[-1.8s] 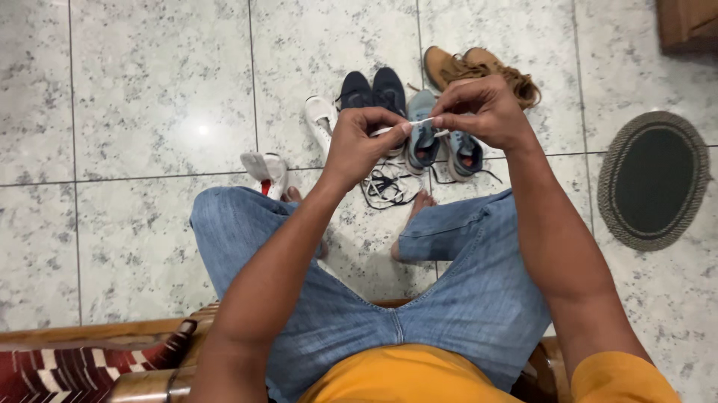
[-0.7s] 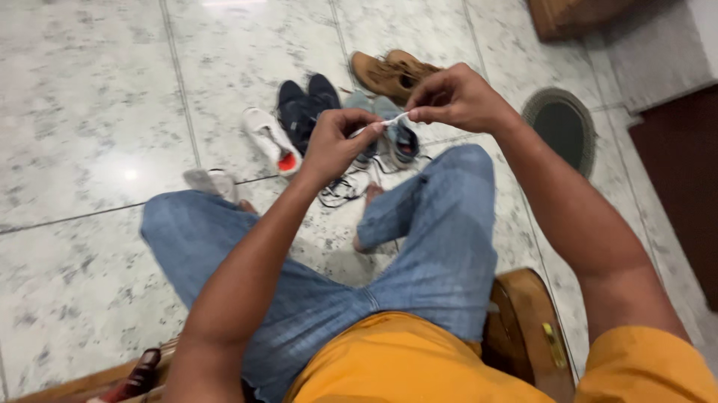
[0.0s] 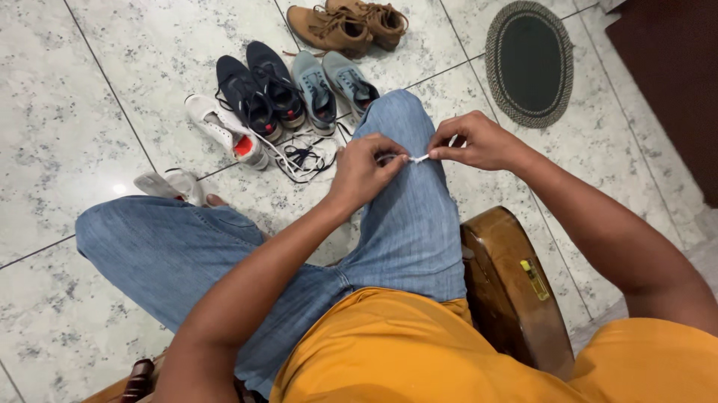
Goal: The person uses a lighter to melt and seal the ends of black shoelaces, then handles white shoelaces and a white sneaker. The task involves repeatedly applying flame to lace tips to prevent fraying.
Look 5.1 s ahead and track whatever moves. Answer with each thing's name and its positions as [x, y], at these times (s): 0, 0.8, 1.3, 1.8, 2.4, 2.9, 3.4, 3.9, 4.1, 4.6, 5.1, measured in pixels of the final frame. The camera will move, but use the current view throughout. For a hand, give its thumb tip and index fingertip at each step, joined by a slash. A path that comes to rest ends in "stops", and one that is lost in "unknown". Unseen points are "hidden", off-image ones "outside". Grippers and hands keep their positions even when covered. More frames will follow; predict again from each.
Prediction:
white shoelace: [418, 159] [418, 159] [415, 161] [415, 160] [414, 163] [407, 133] [394, 127] stops
yellow lighter: [534, 280] [534, 280] [534, 280] [534, 280] [534, 280] [462, 187] [404, 160] [405, 162] [404, 167] stops
left hand: [406, 158]/[406, 152] [408, 155]/[406, 153] [410, 160]/[409, 156] [409, 157]/[407, 154] [398, 166]/[400, 157] [387, 133]/[383, 128] [374, 131]/[371, 123] [379, 137]/[376, 126] [380, 138]/[378, 127] [383, 142]/[382, 131] [384, 143]/[374, 130]
right hand: [432, 156]/[429, 152] [425, 165]/[423, 157] [422, 164]/[422, 159] [427, 163]/[424, 154] [522, 278]/[533, 257] [470, 195]/[456, 196] [407, 151]/[408, 177] [406, 160]/[412, 182] [400, 165]/[411, 187] [412, 150]/[402, 172] [408, 154]/[403, 177]

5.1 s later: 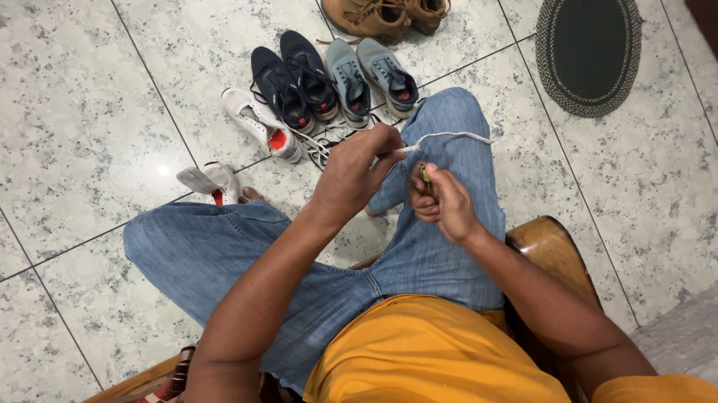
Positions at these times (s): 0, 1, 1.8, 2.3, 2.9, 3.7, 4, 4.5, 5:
white shoelace: [422, 140] [422, 149] [415, 160] [419, 167] [419, 174] [415, 175] [408, 146] [381, 125] [375, 137]
yellow lighter: [426, 180] [495, 134] [449, 153] [462, 158] [450, 168] [448, 177] [452, 144] [422, 130] [416, 133]
left hand: [404, 155]/[393, 141] [407, 159]/[400, 145] [411, 166]/[409, 153] [410, 170]/[411, 165] [414, 176]/[413, 171] [414, 179]/[412, 174] [394, 164]/[389, 141] [380, 139]/[382, 131] [369, 138]/[366, 137]
right hand: [431, 164]/[424, 188] [458, 139]/[455, 128] [419, 161]/[416, 151] [431, 169]/[428, 162] [428, 177]/[427, 171] [424, 178]/[423, 172] [421, 149]/[420, 144] [396, 135]/[395, 132] [421, 132]/[411, 138]

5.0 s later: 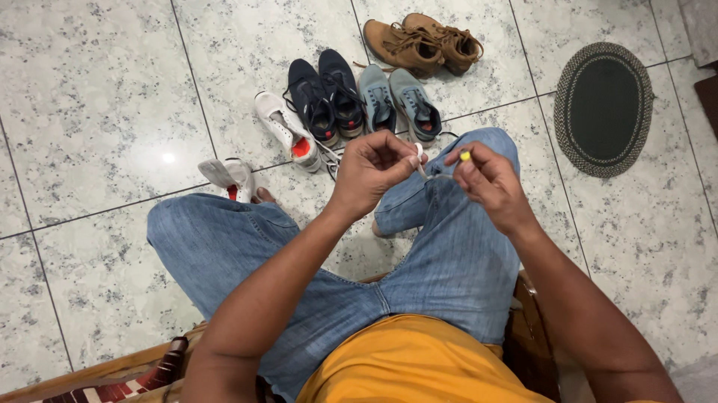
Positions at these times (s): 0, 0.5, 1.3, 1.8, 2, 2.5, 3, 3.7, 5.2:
white shoelace: [420, 158] [431, 169] [438, 171] [437, 174] [437, 176] [442, 179] [442, 180] [437, 160] [454, 188]
yellow lighter: [466, 161] [455, 178] [479, 179] [473, 175] [461, 181] [450, 189] [450, 192] [489, 192] [503, 189]
left hand: [414, 158]/[410, 157] [423, 174]/[430, 161] [429, 181]/[442, 161] [432, 182]/[444, 165] [431, 181]/[443, 166] [435, 187]/[448, 170] [438, 188]/[450, 171] [409, 155]/[413, 126] [447, 192]/[449, 186]
right hand: [462, 162]/[448, 165] [460, 176]/[454, 196] [443, 182]/[447, 176] [456, 180]/[444, 174] [468, 180]/[450, 193] [460, 187]/[443, 195] [458, 193]/[444, 202] [452, 194]/[453, 184] [462, 188]/[461, 180]

